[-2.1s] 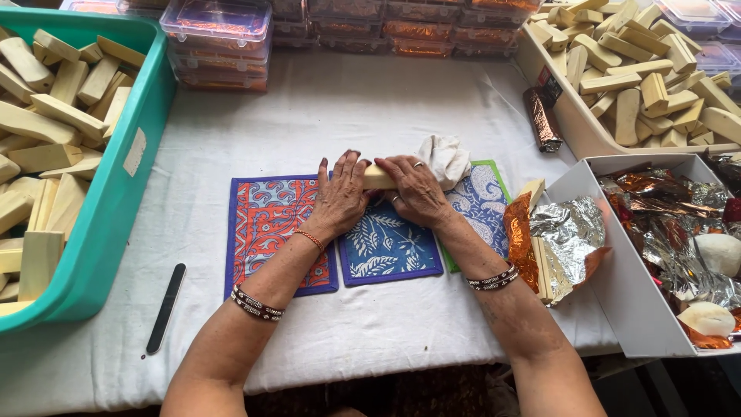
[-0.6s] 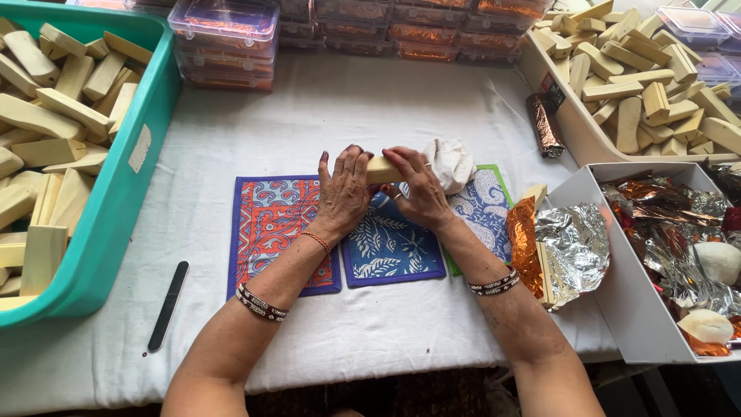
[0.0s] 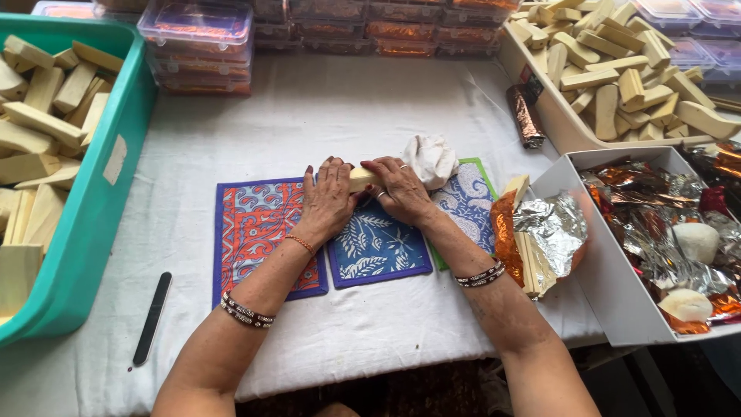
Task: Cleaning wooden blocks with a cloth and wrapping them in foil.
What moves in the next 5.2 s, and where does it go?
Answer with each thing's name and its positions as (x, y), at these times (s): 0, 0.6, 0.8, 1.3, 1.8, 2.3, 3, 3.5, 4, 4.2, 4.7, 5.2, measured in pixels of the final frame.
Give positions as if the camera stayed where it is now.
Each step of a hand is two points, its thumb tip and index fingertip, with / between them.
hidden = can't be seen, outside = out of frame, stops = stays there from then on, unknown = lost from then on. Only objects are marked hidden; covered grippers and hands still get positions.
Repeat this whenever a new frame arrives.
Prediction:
pale wooden block bundle: (359, 178) (367, 178) (370, 178) (366, 180) (366, 180) (363, 169) (327, 142) (344, 142) (346, 148) (332, 142) (322, 137) (372, 161)
copper and silver foil sheet: hidden hidden hidden (629, 176) (628, 171) (605, 140) (398, 142) (374, 155) (366, 175) (365, 164) (396, 141) (338, 171)
left hand: (359, 195)/(350, 166) (357, 196)/(360, 163) (356, 197)/(360, 164) (354, 196)/(358, 164) (353, 197)/(358, 164) (355, 186)/(351, 157) (325, 153)/(308, 138) (334, 151)/(329, 129) (336, 156)/(326, 133) (326, 150)/(310, 129) (318, 149)/(303, 125) (362, 175)/(342, 138)
right hand: (370, 190)/(364, 163) (374, 190)/(369, 161) (381, 188)/(380, 157) (623, 190)/(626, 180) (676, 169)/(675, 167) (652, 149)/(657, 151) (416, 149)/(411, 150) (395, 155)/(394, 152) (385, 161)/(381, 148) (400, 153)/(402, 147) (409, 149)/(408, 139) (365, 211)/(360, 198)

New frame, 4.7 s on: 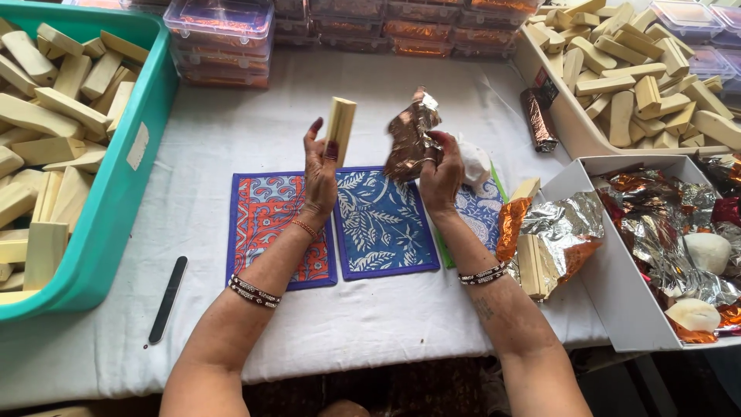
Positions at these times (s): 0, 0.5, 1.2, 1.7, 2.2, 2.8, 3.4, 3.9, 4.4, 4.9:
pale wooden block bundle: (339, 132) (388, 158) (317, 121) (370, 166) (369, 171) (392, 159) (397, 156) (412, 152) (425, 139) (437, 125)
copper and silver foil sheet: (412, 139) (353, 167) (365, 165) (367, 168) (367, 159) (371, 166) (359, 152) (360, 156) (365, 144) (375, 153)
left hand: (335, 144)/(321, 120) (377, 172)/(359, 134) (327, 138)/(305, 112) (363, 183)/(365, 157) (362, 188)/(363, 153) (346, 165)/(333, 160) (308, 139)/(294, 128) (380, 206)/(386, 196) (362, 183)/(370, 182) (352, 172)/(357, 177)
right hand: (425, 148)/(424, 138) (378, 208)/(373, 194) (369, 192)/(370, 189) (406, 164)/(412, 149) (377, 192)/(375, 156) (395, 175)/(407, 151) (396, 170)/(411, 148) (412, 166)/(426, 150) (421, 152)/(438, 139) (431, 143)/(450, 123)

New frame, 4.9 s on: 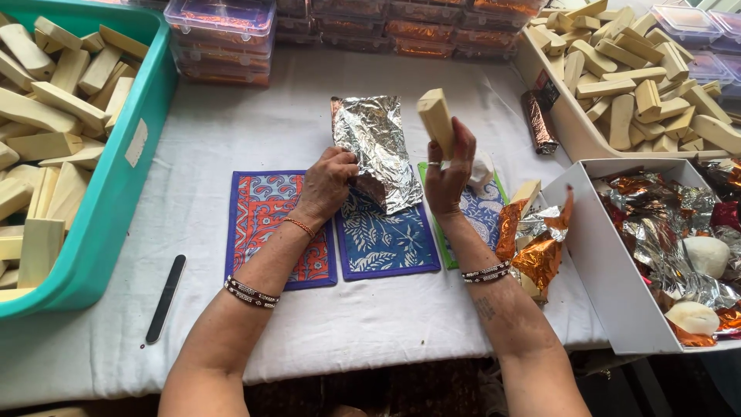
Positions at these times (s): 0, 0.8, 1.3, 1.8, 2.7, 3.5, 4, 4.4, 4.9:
pale wooden block bundle: (438, 123) (380, 163) (375, 161) (376, 175) (356, 150) (370, 180) (381, 179) hidden hidden
copper and silver foil sheet: (375, 151) (368, 138) (373, 134) (361, 135) (357, 131) (363, 141) (364, 131) (364, 145) (364, 151)
white cloth: (479, 169) (479, 169) (479, 169) (479, 169) (497, 168) stops
left hand: (352, 169)/(356, 174) (359, 167)/(351, 155) (364, 168)/(355, 155) (366, 197)/(369, 160) (343, 171)/(343, 149) (374, 191)/(369, 173) (365, 185)/(364, 178) (359, 168)/(352, 169) (359, 163)/(348, 154)
right hand: (432, 141)/(451, 121) (386, 178)/(388, 153) (383, 179)/(384, 151) (380, 182)/(378, 161) (461, 139)/(455, 138) (380, 178)/(379, 169) (376, 198)/(376, 172) (378, 181)/(377, 171) (381, 175)/(381, 171)

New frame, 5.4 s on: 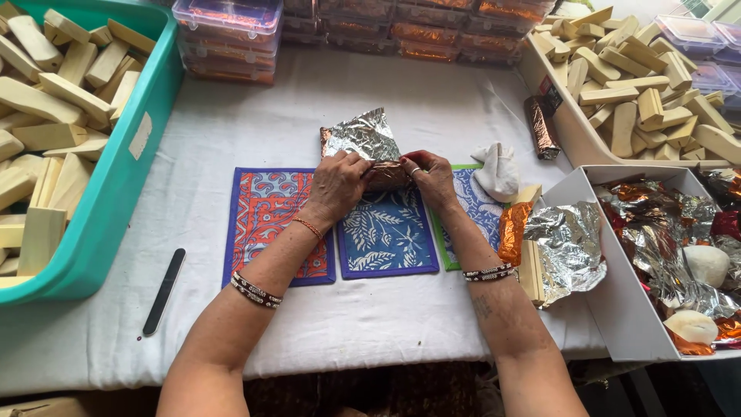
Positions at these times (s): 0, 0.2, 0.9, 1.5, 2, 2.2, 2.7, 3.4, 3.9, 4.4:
copper and silver foil sheet: (366, 148) (367, 152) (368, 154) (363, 151) (366, 165) (369, 166) (360, 168) (368, 167) (377, 175) (373, 175)
left hand: (375, 174)/(369, 167) (371, 172)/(365, 169) (367, 169)/(366, 168) (364, 194)/(361, 166) (368, 183)/(362, 171) (369, 179)/(360, 176) (287, 159)/(282, 153) (358, 176)/(361, 168) (360, 173)/(363, 170) (363, 195)/(360, 170)
right hand: (403, 162)/(400, 159) (418, 157)/(414, 152) (419, 155)/(420, 149) (383, 191)/(378, 164) (384, 178)/(382, 171) (387, 176)/(384, 172) (388, 176)/(383, 170) (388, 172)/(386, 168) (388, 170)/(392, 166) (383, 197)/(383, 170)

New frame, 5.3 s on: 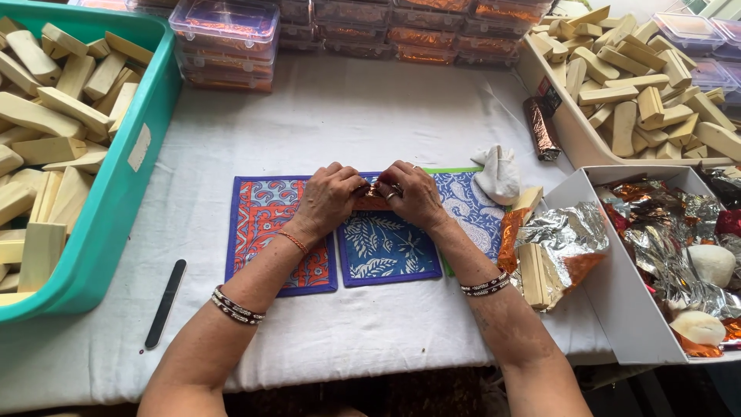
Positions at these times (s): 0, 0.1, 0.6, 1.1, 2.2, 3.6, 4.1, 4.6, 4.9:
copper and silver foil sheet: (370, 195) (371, 195) (371, 188) (371, 185) (371, 179) (478, 69) (544, 109) (537, 112) (541, 122)
left hand: (364, 192)/(363, 184) (366, 202)/(364, 186) (360, 198)/(360, 176) (362, 186)/(360, 176) (354, 197)/(360, 168) (379, 208)/(380, 190) stops
right hand: (379, 186)/(383, 182) (379, 186)/(384, 182) (379, 202)/(379, 176) (377, 192)/(382, 179) (383, 192)/(383, 170) (485, 96)/(503, 87) (537, 125)/(559, 122) (529, 129)/(552, 127) (518, 99)/(534, 96)

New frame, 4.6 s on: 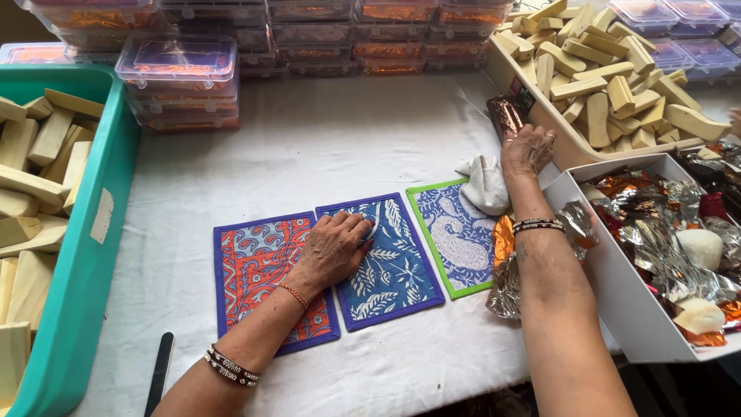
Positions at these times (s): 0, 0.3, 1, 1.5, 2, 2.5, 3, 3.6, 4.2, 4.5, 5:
copper and silver foil sheet: (511, 118) (517, 132) stops
white cloth: (485, 184) (485, 184) (485, 184) (485, 184) (485, 184) (485, 184) (485, 184) (485, 184) (485, 184) (485, 184) (418, 154)
pale wooden block bundle: (538, 289) (538, 289) (538, 289) (528, 267) (523, 284) (528, 289) (524, 293) (524, 293) (524, 293) (524, 293) hidden
orange and silver foil sheet: (541, 257) (541, 257) (541, 258) (541, 261) (551, 274) stops
right hand: (505, 135)/(526, 131) (495, 113)/(509, 108) (542, 258)/(533, 248) (516, 293)/(506, 273) (527, 282)/(527, 264) (530, 268)/(509, 250) (549, 265)/(535, 257) (493, 261)/(490, 248) (424, 398)/(427, 412) (451, 165)/(452, 154) (425, 173)/(425, 155)

